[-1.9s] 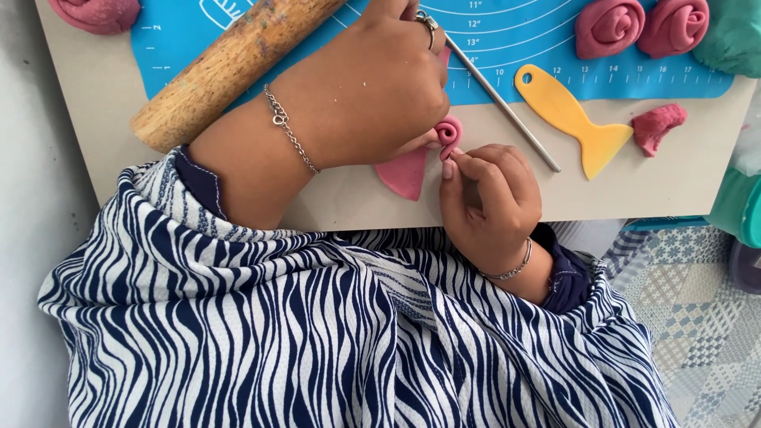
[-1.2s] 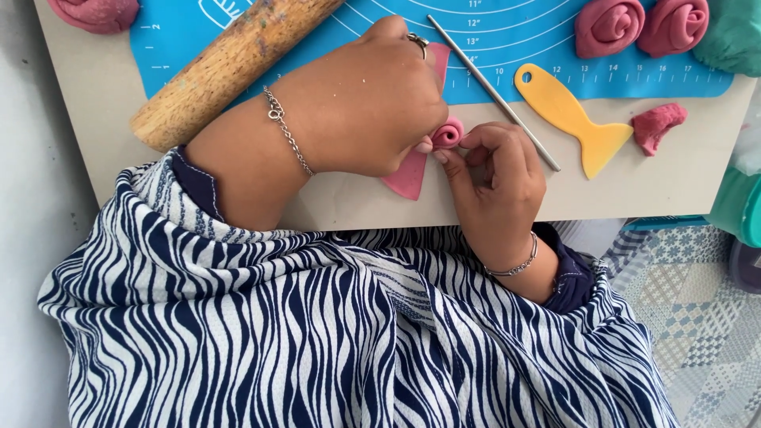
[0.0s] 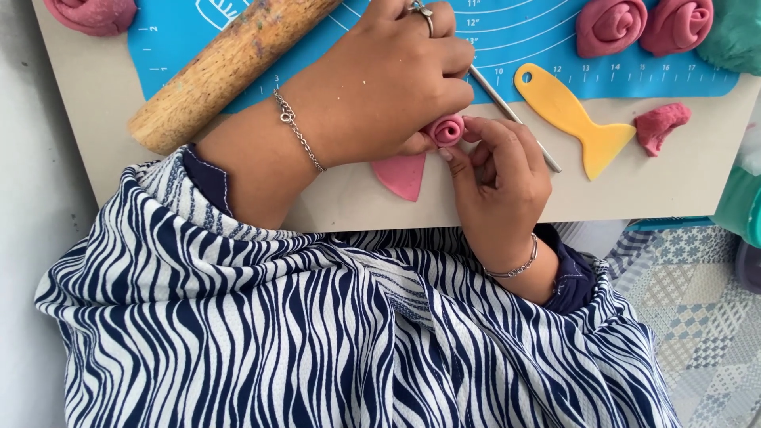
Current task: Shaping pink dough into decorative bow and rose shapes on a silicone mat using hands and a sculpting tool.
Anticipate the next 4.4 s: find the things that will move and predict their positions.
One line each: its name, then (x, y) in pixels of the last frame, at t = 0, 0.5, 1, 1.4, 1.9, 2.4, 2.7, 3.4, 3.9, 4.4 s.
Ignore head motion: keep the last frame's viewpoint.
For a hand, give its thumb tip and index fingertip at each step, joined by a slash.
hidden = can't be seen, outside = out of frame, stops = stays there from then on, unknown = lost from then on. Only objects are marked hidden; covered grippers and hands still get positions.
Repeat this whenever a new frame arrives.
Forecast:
pink dough rose with flat petals: (445, 132) (445, 131) (446, 132) (445, 133) (442, 133) (441, 134) (441, 133) (440, 134) (439, 134) (428, 139)
thin metal sculpting tool: (495, 95) (495, 95) (495, 95) (495, 95) (495, 95) (495, 95) (495, 95) (495, 95) (495, 95) (458, 62)
left hand: (438, 122)/(426, 102) (439, 120)/(422, 104) (450, 114)/(422, 97) (440, 116)/(423, 108) (447, 118)/(417, 109) (436, 115)/(422, 100) (439, 125)/(428, 99) (437, 130)/(427, 100) (427, 102)/(408, 92) (374, 37)/(390, 49)
right hand: (454, 138)/(466, 127) (452, 140)/(466, 127) (453, 143)/(464, 126) (452, 143)/(462, 128) (454, 142)/(460, 123) (447, 142)/(460, 114) (454, 141)/(459, 125) (449, 142)/(460, 120) (452, 140)/(461, 133) (482, 102)/(457, 69)

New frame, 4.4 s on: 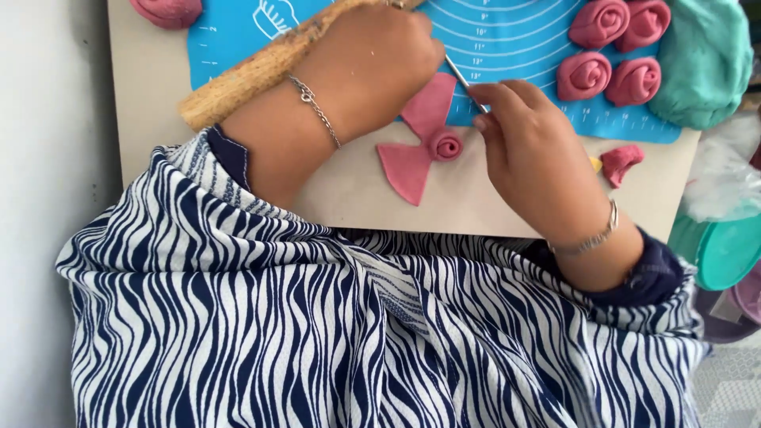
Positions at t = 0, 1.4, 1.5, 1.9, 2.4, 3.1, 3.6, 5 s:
thin metal sculpting tool: (468, 88) (504, 94) stops
left hand: (398, 64)/(411, 75) (415, 85)/(410, 71) (415, 93)/(411, 76) (418, 131)/(403, 122) (428, 121)/(403, 129) (429, 122)/(422, 130) (418, 149)/(431, 122) (426, 158)/(440, 122)
right hand: (487, 119)/(468, 92) (460, 88)/(453, 93) (466, 90)/(458, 93) (454, 110)/(448, 84) (461, 102)/(457, 89) (456, 113)/(452, 109) (469, 124)/(456, 116) (472, 122)/(464, 124)

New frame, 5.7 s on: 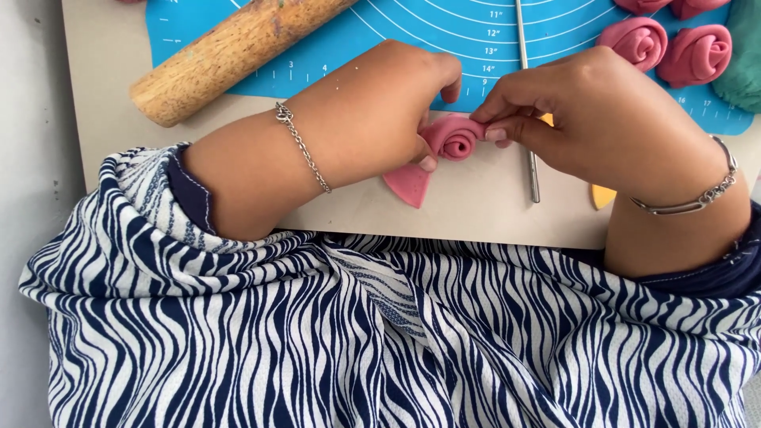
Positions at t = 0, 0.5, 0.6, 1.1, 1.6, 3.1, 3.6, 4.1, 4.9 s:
pink dough rose with flat petals: (454, 140) (455, 143) (455, 143) (455, 146) (456, 144) (446, 144) (449, 154) (449, 161) (456, 164)
left hand: (426, 169)/(442, 105) (409, 145)/(431, 120) (416, 135)/(428, 123) (429, 146)/(431, 108) (434, 163)/(452, 82) (391, 147)/(383, 105) (404, 155)/(390, 134) (420, 137)/(400, 143) (422, 135)/(404, 148)
right hand: (505, 125)/(478, 126) (497, 130)/(480, 139) (497, 128)/(480, 138) (492, 131)/(482, 140) (485, 125)/(492, 123) (457, 145)/(421, 148) (463, 161)/(437, 151) (465, 170)/(435, 160) (455, 177)/(437, 150)

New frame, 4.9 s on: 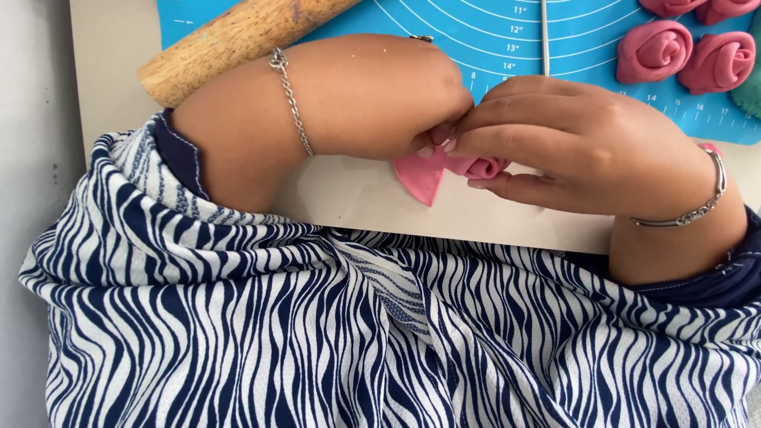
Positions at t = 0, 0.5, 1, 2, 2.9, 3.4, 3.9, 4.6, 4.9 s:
pink dough rose with flat petals: (470, 164) (497, 127) (482, 102) (475, 109) (484, 102) stops
left hand: (435, 134)/(416, 146) (447, 121)/(456, 118) (403, 85)/(417, 61) (444, 87)/(415, 74) (456, 105)/(430, 96) (465, 109)/(431, 93) (446, 108)/(425, 102) (459, 101)/(437, 58) (413, 100)/(409, 47)
right hand: (471, 178)/(455, 150) (484, 151)/(488, 104) (486, 114)/(471, 83) (472, 112)/(470, 102) (534, 92)/(488, 78) (504, 111)/(484, 64) (504, 107)/(493, 70) (494, 119)/(488, 78) (518, 84)/(509, 42)

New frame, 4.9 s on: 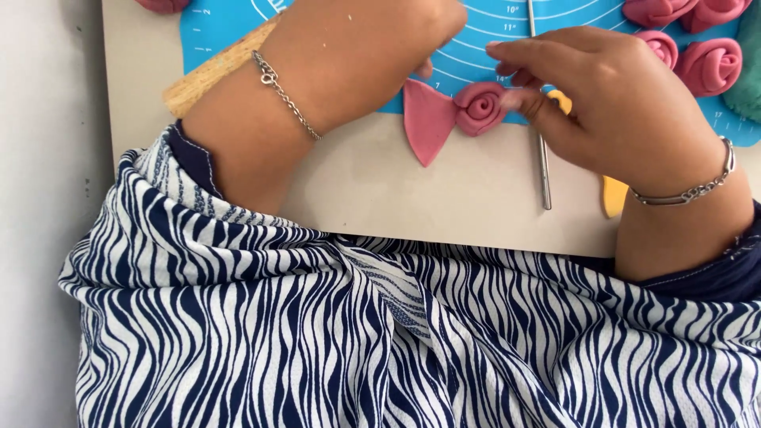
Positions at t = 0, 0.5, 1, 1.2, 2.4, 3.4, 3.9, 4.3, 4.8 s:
thin metal sculpting tool: (542, 145) (542, 145) (529, 115) (523, 98) (456, 126) (463, 131) (463, 140) (457, 137) (445, 140)
left hand: (410, 109)/(403, 61) (408, 108)/(394, 71) (394, 19)/(418, 44) (408, 8)/(437, 7) (455, 81)/(426, 48) (436, 135)/(446, 69) (446, 155)/(436, 78) (455, 160)/(447, 78) (423, 134)/(434, 76)
right hand: (503, 91)/(494, 53) outside (546, 165)/(553, 172) (547, 177)/(545, 179) (486, 179)/(474, 160) (499, 184)/(480, 152) (492, 185)/(486, 162) (485, 195)/(466, 162) (482, 201)/(461, 177)

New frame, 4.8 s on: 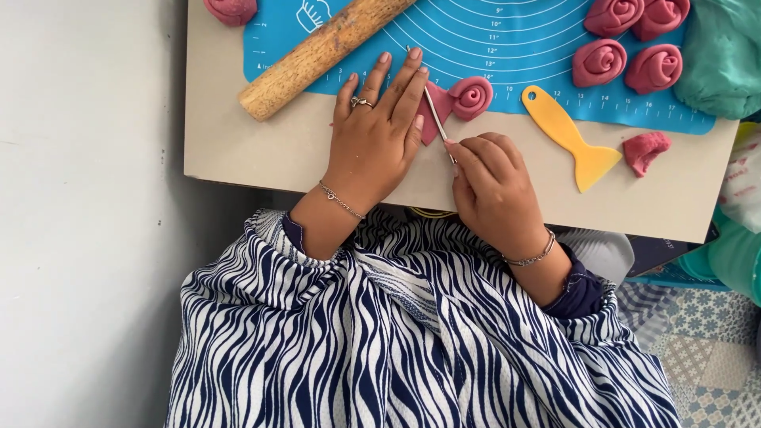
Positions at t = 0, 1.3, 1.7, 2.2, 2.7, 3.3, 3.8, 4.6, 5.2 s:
thin metal sculpting tool: (434, 114) (425, 115) (421, 115) (434, 126) (454, 116) (454, 108) (440, 110) (439, 101) (431, 106)
left hand: (419, 115)/(428, 69) (403, 105)/(415, 66) (402, 105)/(413, 70) (407, 109)/(408, 82) (438, 128)/(419, 75) (443, 136)/(421, 79) (439, 137)/(420, 79) (424, 110)/(442, 65) (449, 120)/(439, 62)
right hand: (464, 164)/(447, 144) (441, 174)/(431, 152) (436, 188)/(423, 159) (465, 185)/(452, 162) (487, 153)/(488, 142) (481, 150)/(482, 142) (469, 161)/(459, 138) (446, 151)/(446, 125) (441, 157)/(434, 137)

